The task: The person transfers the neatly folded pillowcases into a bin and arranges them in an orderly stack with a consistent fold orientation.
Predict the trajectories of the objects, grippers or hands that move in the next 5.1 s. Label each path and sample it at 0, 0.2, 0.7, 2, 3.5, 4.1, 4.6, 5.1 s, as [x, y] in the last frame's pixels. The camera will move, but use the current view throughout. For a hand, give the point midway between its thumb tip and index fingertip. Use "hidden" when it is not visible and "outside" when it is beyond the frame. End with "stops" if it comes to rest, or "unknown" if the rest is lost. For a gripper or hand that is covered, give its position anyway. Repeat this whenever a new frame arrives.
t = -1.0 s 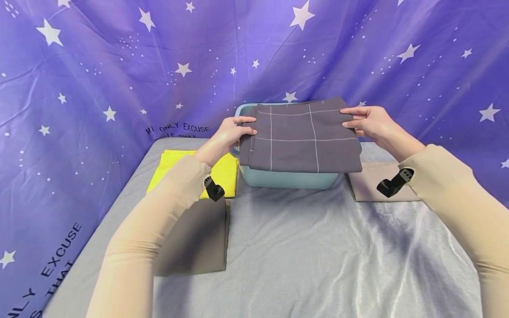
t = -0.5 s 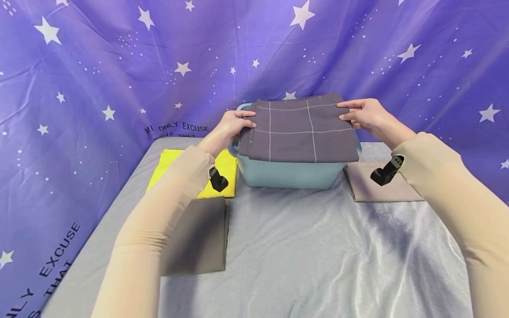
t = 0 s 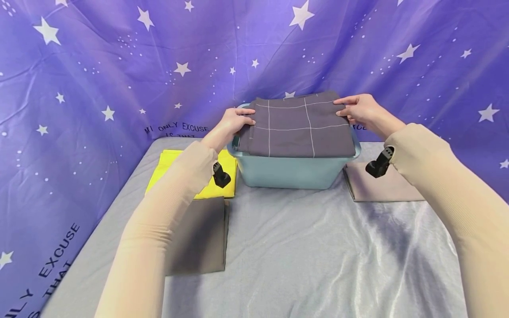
dark gray checked pillowcase: [297, 126] [297, 125] [296, 126] [293, 130] [285, 144] stops
left hand: [259, 116] [259, 116] [259, 116] [259, 118] [264, 116] [274, 121] [282, 130] [292, 141]
right hand: [339, 106] [339, 106] [337, 106] [334, 113] [337, 109] [348, 116] [358, 126] [370, 137]

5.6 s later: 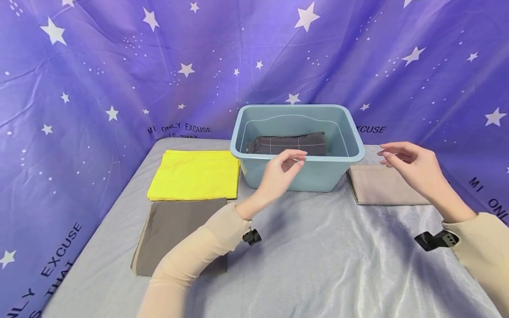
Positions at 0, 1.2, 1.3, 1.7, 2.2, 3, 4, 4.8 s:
left hand: [309, 158] [335, 191] [337, 193] [347, 199] [361, 203] [361, 199] [359, 188] [361, 184]
right hand: [386, 151] [407, 175] [406, 177] [409, 183] [417, 184] [423, 182] [425, 180] [419, 179]

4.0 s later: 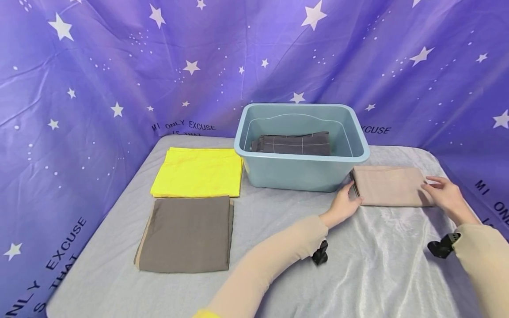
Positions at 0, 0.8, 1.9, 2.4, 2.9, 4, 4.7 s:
pale pink pillowcase: [391, 185] [391, 186] [391, 187] [391, 187] [393, 189] [400, 196] [409, 195]
left hand: [363, 189] [365, 185] [369, 191] [366, 193] [366, 192] [372, 196] [379, 192]

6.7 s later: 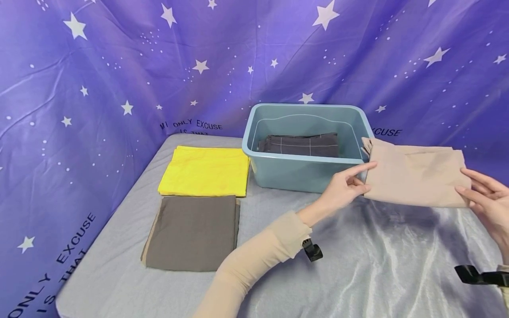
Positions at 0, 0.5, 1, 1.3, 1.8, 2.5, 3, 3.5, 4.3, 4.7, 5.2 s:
pale pink pillowcase: [416, 174] [400, 166] [382, 159] [371, 155] [353, 147] [334, 137] [328, 130] [321, 127] [316, 132] [312, 153] [312, 153]
left hand: [380, 175] [361, 168] [343, 162] [332, 158] [314, 149] [297, 135] [290, 127] [285, 123] [280, 124] [276, 122] [273, 125]
right hand: [469, 181] [450, 170] [434, 161] [423, 156] [402, 149] [381, 136] [371, 127] [363, 123] [354, 125] [356, 128] [351, 134]

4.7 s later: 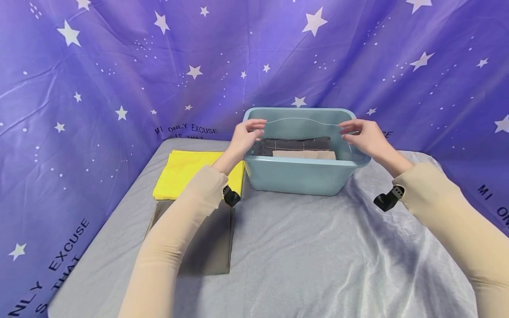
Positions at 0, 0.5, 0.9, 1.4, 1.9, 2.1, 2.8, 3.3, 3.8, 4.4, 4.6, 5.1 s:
left hand: [268, 125] [266, 129] [260, 134] [250, 142] [239, 153] [233, 159] [214, 176] [200, 186] [185, 195] [175, 203] [172, 206] [162, 212]
right hand: [346, 131] [341, 136] [336, 140] [325, 148] [308, 162] [302, 167] [277, 183] [266, 193] [256, 203] [249, 210] [246, 212] [239, 216]

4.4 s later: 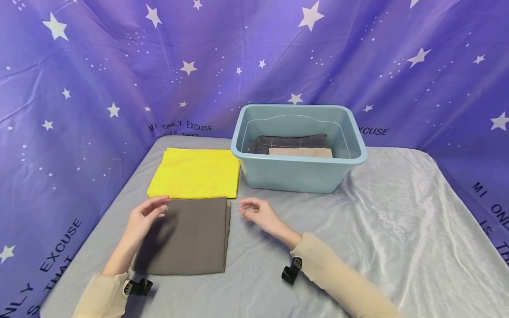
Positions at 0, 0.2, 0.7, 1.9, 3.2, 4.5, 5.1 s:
left hand: [169, 202] [166, 205] [156, 211] [150, 218] [155, 225] [151, 221] [148, 219]
right hand: [245, 209] [242, 211] [235, 215] [229, 218] [222, 224] [220, 223] [221, 217]

